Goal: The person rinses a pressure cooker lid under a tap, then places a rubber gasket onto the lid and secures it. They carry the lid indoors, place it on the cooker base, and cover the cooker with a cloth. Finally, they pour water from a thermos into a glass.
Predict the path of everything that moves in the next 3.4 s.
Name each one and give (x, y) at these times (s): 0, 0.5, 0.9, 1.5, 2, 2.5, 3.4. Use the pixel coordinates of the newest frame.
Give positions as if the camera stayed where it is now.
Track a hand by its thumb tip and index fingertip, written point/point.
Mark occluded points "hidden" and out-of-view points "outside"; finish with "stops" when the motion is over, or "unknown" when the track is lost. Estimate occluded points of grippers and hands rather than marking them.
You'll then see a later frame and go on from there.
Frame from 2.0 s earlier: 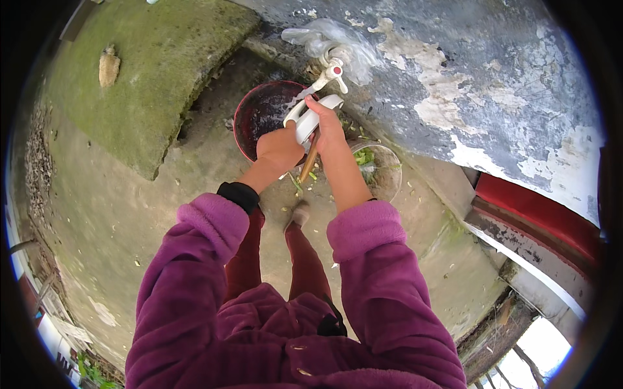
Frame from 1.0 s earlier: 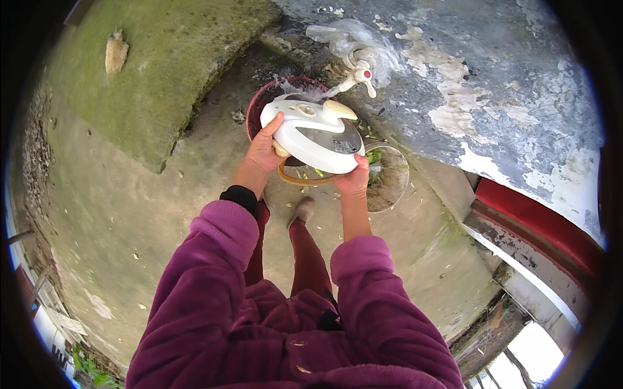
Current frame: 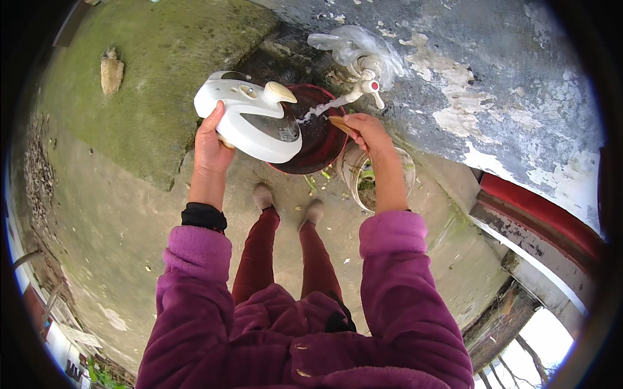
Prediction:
white and steel pressure cooker lid: (249, 117) (306, 127) (320, 124) (302, 134) (320, 134) (276, 135) (230, 302)
orange rubber gasket ring: (345, 127) (322, 108) (335, 116) (314, 115) (343, 122) (347, 131) (287, 285)
white tap handle with red dot: (376, 91) (376, 91) (376, 91) (376, 91) (376, 91) (375, 86) (378, 284)
left hand: (219, 102)/(232, 93) (311, 104)/(313, 103) (326, 105)/(326, 104) (292, 106)/(305, 107) (291, 112)/(313, 106) (263, 116)/(279, 110) (278, 321)/(264, 299)
right hand: (347, 116)/(345, 122) (321, 128)/(324, 122) (329, 139)/(337, 121) (305, 140)/(319, 116) (347, 147)/(357, 129) (364, 93)/(363, 98) (213, 271)/(232, 266)

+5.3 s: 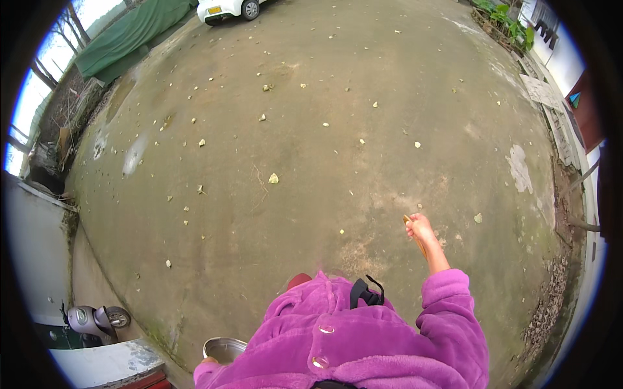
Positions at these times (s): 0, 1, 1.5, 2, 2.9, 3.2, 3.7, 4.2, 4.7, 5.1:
white and steel pressure cooker lid: (225, 350) (375, 59) (405, 33) (391, 13) outside outside outside outside outside outside
orange rubber gasket ring: (416, 235) (395, 29) (410, 23) (393, 4) outside outside outside outside outside outside
left hand: (208, 342)/(207, 343) (361, 68)/(360, 69) (391, 36)/(390, 36) (380, 16)/(379, 16) outside outside outside outside outside outside
right hand: (406, 222)/(408, 215) (400, 44)/(396, 35) (409, 34)/(407, 28) (398, 9)/(396, 6) outside outside outside outside outside outside

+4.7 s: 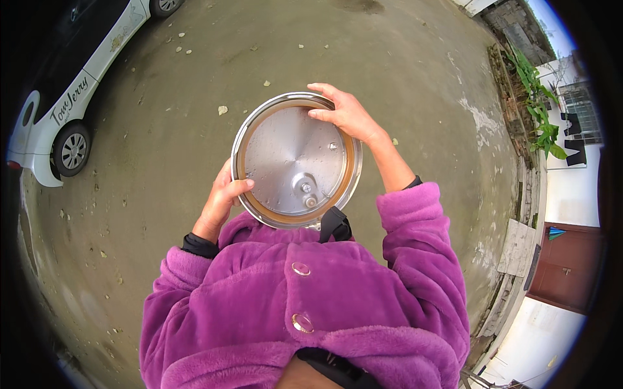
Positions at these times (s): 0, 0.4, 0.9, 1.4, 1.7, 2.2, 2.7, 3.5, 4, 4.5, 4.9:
white and steel pressure cooker lid: (296, 160) (303, 55) (300, 2) outside outside outside outside outside outside outside outside
orange rubber gasket ring: (296, 160) (303, 55) (300, 2) outside outside outside outside outside outside outside outside
left hand: (251, 181)/(250, 157) (266, 62)/(263, 57) outside/(271, 4) outside outside outside outside outside outside outside outside
right hand: (314, 112)/(311, 89) (316, 22)/(311, 22) outside outside outside outside outside outside outside outside outside

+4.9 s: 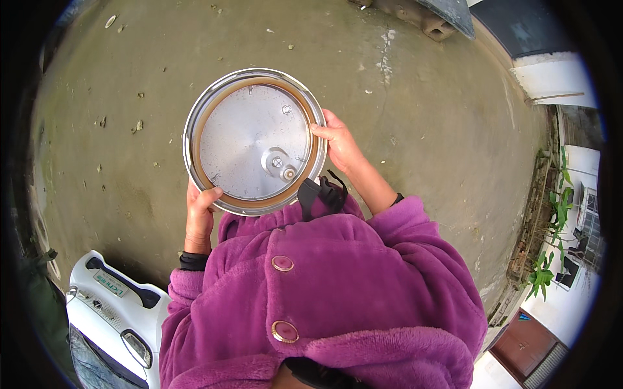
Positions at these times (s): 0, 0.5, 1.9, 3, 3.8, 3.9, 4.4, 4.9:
white and steel pressure cooker lid: (255, 142) (256, 35) outside outside outside outside outside hidden
orange rubber gasket ring: (255, 142) (256, 35) outside outside outside outside outside hidden
left hand: (217, 186)/(210, 158) (218, 55)/(215, 49) outside unknown
right hand: (313, 125)/(309, 112) (307, 41)/(306, 31) outside unknown

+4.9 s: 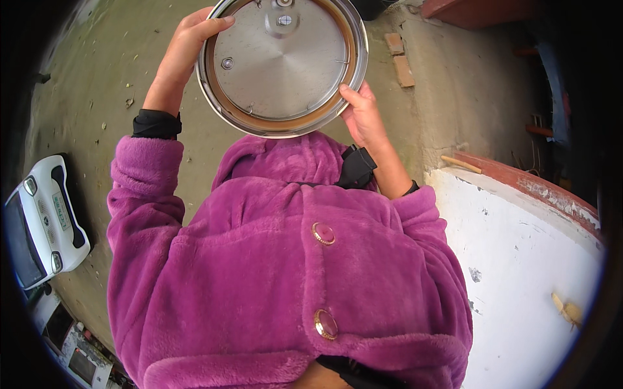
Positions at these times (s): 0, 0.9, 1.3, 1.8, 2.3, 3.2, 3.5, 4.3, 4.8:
white and steel pressure cooker lid: (282, 58) (274, 48) (271, 38) (265, 33) (266, 30) (257, 26) (251, 17) (238, 6) (237, 3)
orange rubber gasket ring: (282, 58) (274, 48) (271, 38) (265, 33) (266, 30) (257, 26) (251, 17) (238, 6) (237, 3)
left hand: (227, 19)/(233, 20) (206, 17)/(213, 17) (201, 16)/(207, 15) (197, 19)/(203, 17) (199, 20)/(200, 19) (191, 26)/(191, 23) (183, 26)/(183, 21) (169, 44)/(167, 33) (173, 49)/(168, 38)
right hand: (344, 85)/(340, 69) (334, 92)/(339, 66) (318, 96)/(321, 72) (309, 94)/(314, 72) (300, 89)/(311, 68) (275, 88)/(293, 72) (272, 78)/(294, 60) (259, 69)/(278, 47) (258, 73)/(287, 35)

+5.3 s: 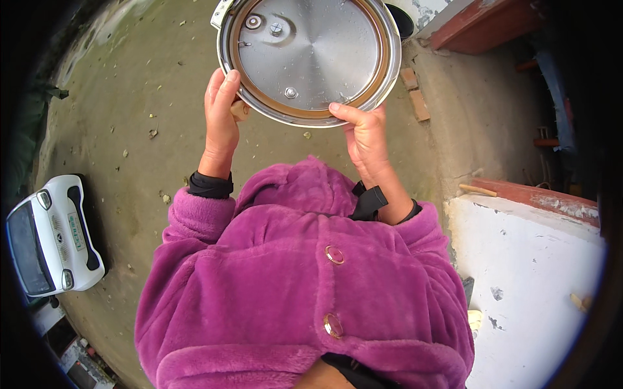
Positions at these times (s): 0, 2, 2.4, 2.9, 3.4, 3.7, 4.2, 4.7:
white and steel pressure cooker lid: (309, 47) (286, 25) outside outside (439, 11) (461, 38) (476, 35) (486, 51)
orange rubber gasket ring: (309, 47) (295, 27) hidden hidden hidden hidden hidden hidden
left hand: (233, 70)/(242, 72) (232, 80)/(225, 57) (202, 16)/outside outside outside outside outside/(452, 2) (479, 15)/(479, 25)
right hand: (333, 107)/(357, 73) (351, 20)/(354, 12) outside outside (497, 22)/(498, 16) (509, 49)/(508, 43) (512, 61)/(509, 56) (516, 92)/(508, 83)

